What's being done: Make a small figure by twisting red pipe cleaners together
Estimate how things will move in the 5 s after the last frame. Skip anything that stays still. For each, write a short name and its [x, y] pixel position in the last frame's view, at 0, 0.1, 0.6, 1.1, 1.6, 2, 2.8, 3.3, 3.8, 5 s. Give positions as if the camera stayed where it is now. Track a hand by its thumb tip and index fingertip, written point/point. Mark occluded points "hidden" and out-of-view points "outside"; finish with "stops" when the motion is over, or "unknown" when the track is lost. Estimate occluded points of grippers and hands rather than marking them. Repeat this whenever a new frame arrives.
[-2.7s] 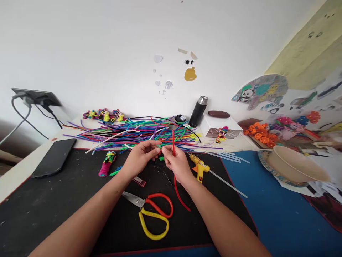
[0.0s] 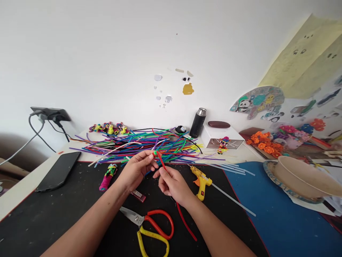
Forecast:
red pipe cleaner with small green piece: [162, 162] [161, 162] [161, 165] [160, 163] [161, 162] [161, 164] [160, 163] [158, 168] [152, 182] [148, 179]
left hand: [155, 156]/[155, 156] [153, 153]/[154, 154] [157, 157]/[157, 156] [159, 158]/[159, 157] [161, 158]/[161, 158] [160, 158]/[160, 160] [159, 159]/[157, 160] [159, 165]/[157, 166] [151, 186]/[149, 187] [150, 175]/[149, 176]
right hand: [160, 167]/[155, 177] [159, 167]/[154, 179] [160, 167]/[159, 175] [162, 166]/[159, 175] [163, 166]/[160, 175] [161, 166]/[159, 175] [162, 165]/[160, 174] [160, 168]/[157, 177] [153, 180]/[154, 188] [148, 184]/[146, 192]

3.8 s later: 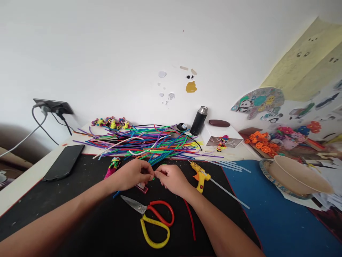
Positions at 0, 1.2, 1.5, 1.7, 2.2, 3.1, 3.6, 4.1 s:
red pipe cleaner with small green piece: [154, 175] [151, 172] [152, 181] [152, 185] [152, 181] [151, 175] [157, 161] [161, 165]
left hand: [154, 179]/[152, 179] [153, 168]/[152, 169] [154, 181]/[150, 183] [153, 189]/[150, 185] [154, 183]/[150, 178] [152, 174]/[148, 169] [159, 161]/[160, 156] [163, 167]/[163, 163]
right hand: [155, 173]/[156, 180] [151, 177]/[149, 184] [153, 181]/[156, 190] [154, 183]/[155, 190] [154, 179]/[155, 184] [154, 180]/[154, 188] [157, 164]/[158, 173] [158, 165]/[161, 175]

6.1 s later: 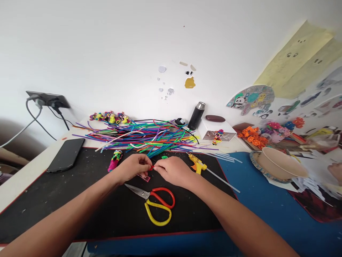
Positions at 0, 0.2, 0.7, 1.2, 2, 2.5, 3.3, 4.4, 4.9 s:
red pipe cleaner with small green piece: [152, 167] [152, 164] [154, 165] [156, 176] [154, 173] [155, 161] [157, 162] [159, 157] [161, 151]
left hand: [153, 168]/[151, 167] [153, 165]/[150, 163] [155, 164]/[153, 163] [158, 176]/[156, 175] [156, 175]/[154, 173] [156, 159]/[153, 159] [158, 160]/[157, 160] [161, 158]/[160, 157] [161, 151]/[162, 152]
right hand: [156, 168]/[156, 171] [156, 167]/[156, 172] [156, 170]/[158, 179] [155, 176]/[158, 182] [156, 174]/[160, 177] [157, 167]/[157, 175] [158, 167]/[157, 165] [162, 160]/[157, 164] [163, 154]/[160, 157]

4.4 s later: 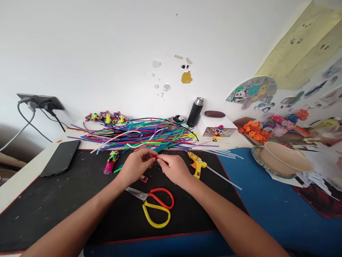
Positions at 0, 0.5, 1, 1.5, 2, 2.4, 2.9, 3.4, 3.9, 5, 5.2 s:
red pipe cleaner with small green piece: [156, 157] [158, 150] [163, 151] [163, 148] [163, 148] [162, 149] [162, 150] stops
left hand: [158, 158]/[158, 157] [158, 151]/[159, 151] [165, 150]/[162, 150] [165, 148]/[162, 146] [164, 147]/[160, 147] [164, 148]/[161, 148] [161, 149]/[161, 149] [159, 151]/[162, 149] [159, 152]/[161, 152] [166, 152]/[164, 150] [166, 153]/[163, 151]
right hand: [159, 160]/[155, 163] [160, 153]/[158, 156] [164, 153]/[160, 155] [164, 153]/[164, 162] [165, 151]/[162, 149] [164, 152]/[160, 151] [163, 154]/[159, 152] [163, 155]/[159, 156] [162, 157]/[159, 156] [166, 151]/[163, 157] [165, 152]/[164, 159]

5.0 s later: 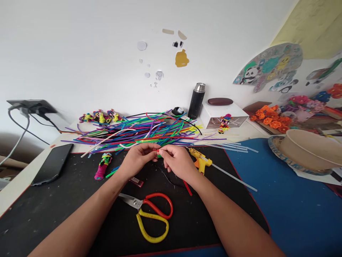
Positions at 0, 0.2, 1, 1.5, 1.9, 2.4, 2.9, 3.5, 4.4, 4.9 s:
left hand: [161, 152]/[160, 150] [161, 153]/[159, 151] [156, 148]/[155, 147] [155, 147]/[155, 146] [156, 149]/[155, 147] [159, 150]/[157, 150] [159, 154]/[157, 153] [159, 157]/[159, 155] [157, 156]/[157, 154] [157, 153]/[155, 150]
right hand: [161, 151]/[159, 158] [160, 152]/[159, 160] [158, 154]/[155, 161] [157, 155]/[155, 162] [154, 158]/[155, 160] [158, 155]/[157, 157] [158, 158]/[161, 164] stops

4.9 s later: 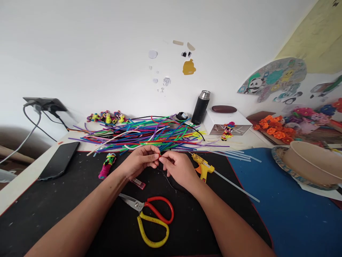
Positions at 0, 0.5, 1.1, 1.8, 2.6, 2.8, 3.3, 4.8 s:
right hand: [161, 159]/[162, 166] [161, 158]/[162, 166] [162, 155]/[162, 163] [163, 156]/[162, 162] [162, 157]/[161, 164] [161, 158]/[161, 167] [161, 158]/[161, 166] [162, 156]/[160, 157]

